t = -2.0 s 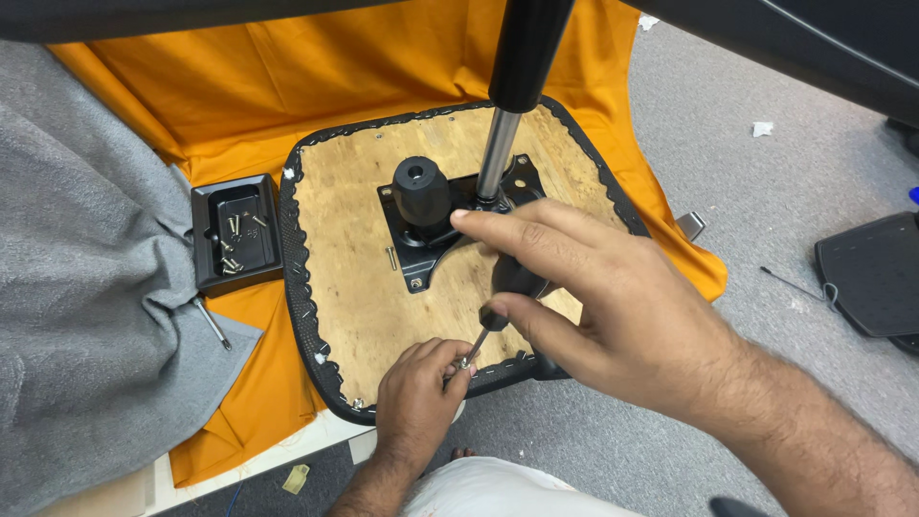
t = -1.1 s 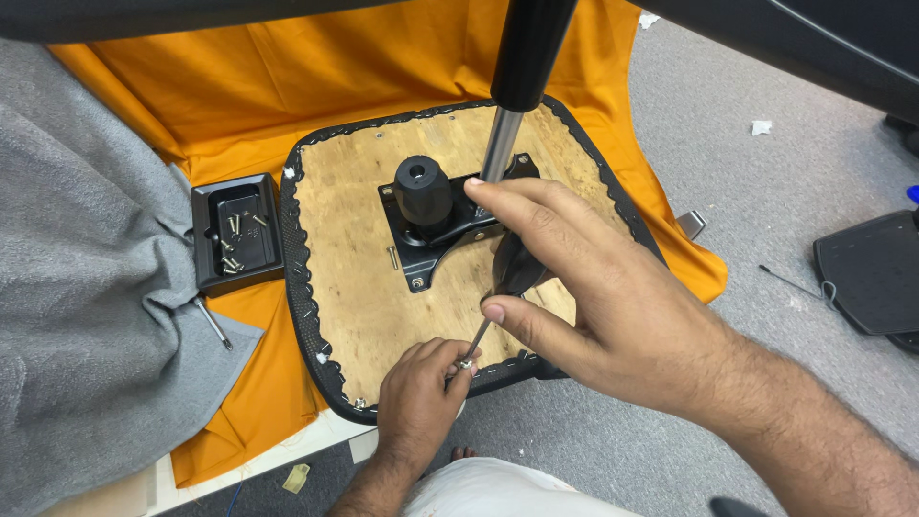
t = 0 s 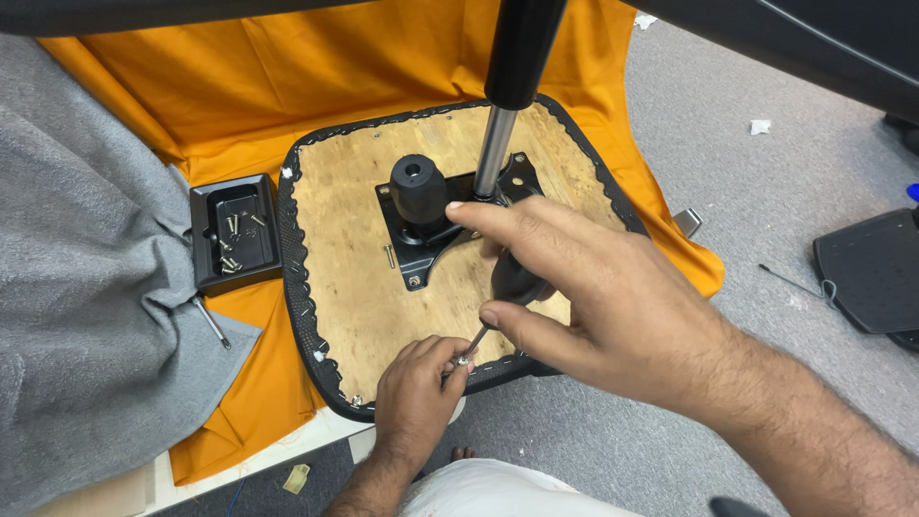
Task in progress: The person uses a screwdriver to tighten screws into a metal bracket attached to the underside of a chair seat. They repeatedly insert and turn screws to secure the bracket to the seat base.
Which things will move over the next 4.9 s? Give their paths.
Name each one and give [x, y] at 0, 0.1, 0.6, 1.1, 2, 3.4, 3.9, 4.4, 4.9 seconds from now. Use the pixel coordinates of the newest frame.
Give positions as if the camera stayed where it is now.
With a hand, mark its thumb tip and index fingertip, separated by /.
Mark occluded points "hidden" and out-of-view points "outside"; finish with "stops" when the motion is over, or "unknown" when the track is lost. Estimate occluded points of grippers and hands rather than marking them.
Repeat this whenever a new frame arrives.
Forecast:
right hand: [485, 320]/[452, 209] [499, 303]/[454, 191] [500, 297]/[469, 188] [500, 299]/[468, 206] [492, 312]/[463, 199] [492, 310]/[467, 184] [498, 299]/[477, 232] [486, 309]/[464, 209] [491, 315]/[468, 205]

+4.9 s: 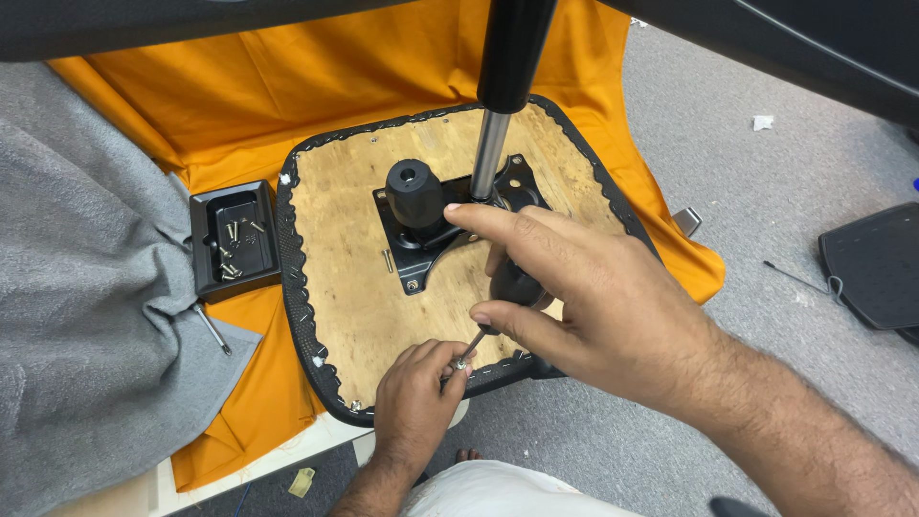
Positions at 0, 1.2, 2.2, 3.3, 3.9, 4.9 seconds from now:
right hand: [483, 320]/[458, 211] [478, 318]/[461, 213] [478, 320]/[461, 211] [479, 318]/[460, 231] [474, 319]/[450, 216] [486, 315]/[468, 212]

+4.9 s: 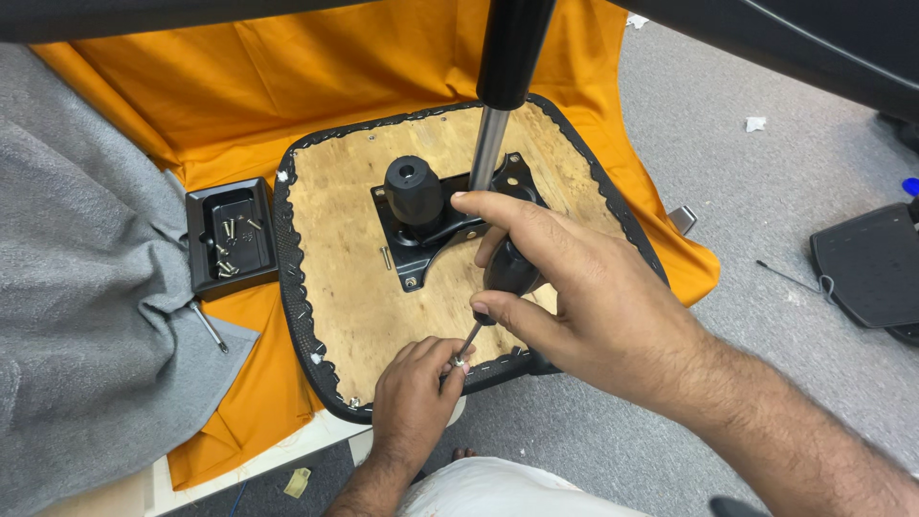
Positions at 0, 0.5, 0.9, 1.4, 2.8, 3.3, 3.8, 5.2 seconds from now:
right hand: [483, 310]/[466, 207] [478, 295]/[449, 182] [495, 290]/[446, 177] [470, 316]/[445, 200] [475, 310]/[450, 204] [485, 298]/[441, 214] [472, 334]/[463, 214] [476, 294]/[443, 204]

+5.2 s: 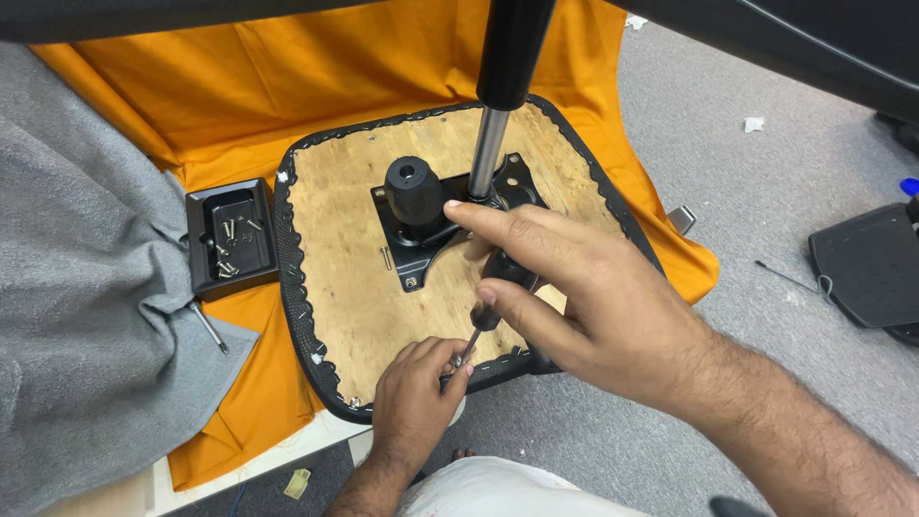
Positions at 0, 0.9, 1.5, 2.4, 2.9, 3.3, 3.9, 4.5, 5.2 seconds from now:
right hand: [479, 293]/[446, 203] [479, 313]/[461, 225] [478, 311]/[463, 232] [479, 313]/[458, 211] [474, 314]/[461, 230] [480, 316]/[467, 225] [494, 298]/[472, 195] [484, 302]/[463, 223] [482, 304]/[462, 207]

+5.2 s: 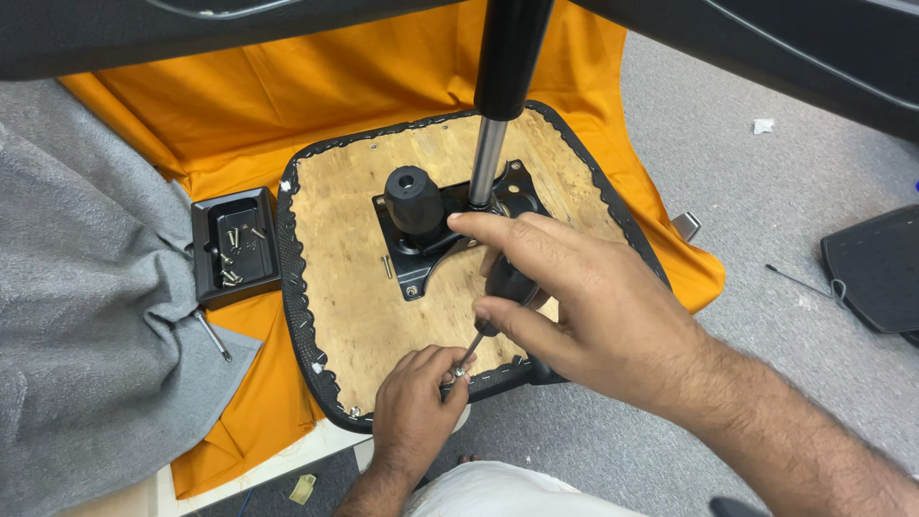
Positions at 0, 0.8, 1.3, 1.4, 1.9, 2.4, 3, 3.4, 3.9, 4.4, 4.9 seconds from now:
right hand: [478, 313]/[458, 217] [479, 304]/[451, 196] [487, 324]/[460, 222] [474, 314]/[454, 205] [481, 314]/[465, 214] [483, 335]/[460, 231] [477, 348]/[434, 241] [473, 317]/[443, 205] [479, 326]/[473, 201] [481, 323]/[462, 216] [480, 325]/[455, 217]

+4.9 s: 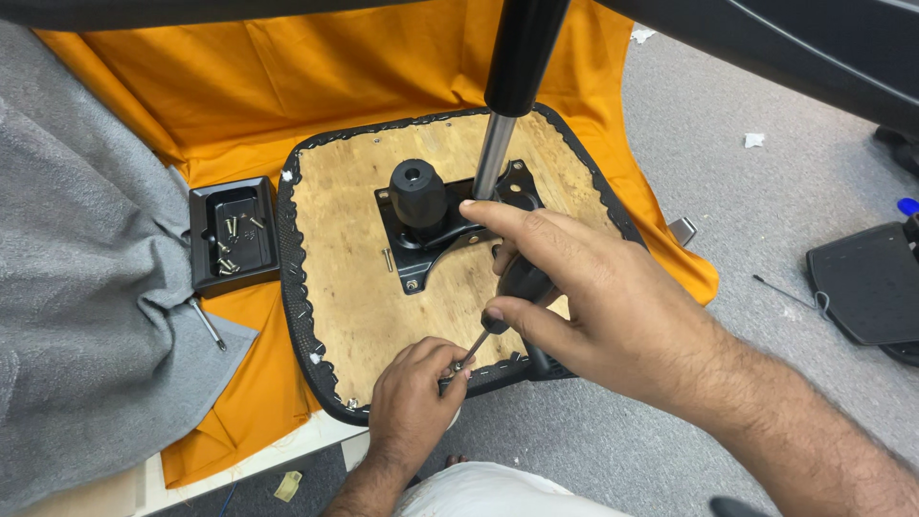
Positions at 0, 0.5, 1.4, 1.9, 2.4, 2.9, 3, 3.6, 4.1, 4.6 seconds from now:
right hand: [492, 314]/[471, 206] [496, 323]/[463, 203] [502, 323]/[479, 221] [507, 311]/[469, 232] [507, 306]/[475, 241] [508, 314]/[476, 261] [501, 318]/[467, 261] [485, 338]/[460, 253] [487, 321]/[464, 249] [485, 350]/[461, 256]

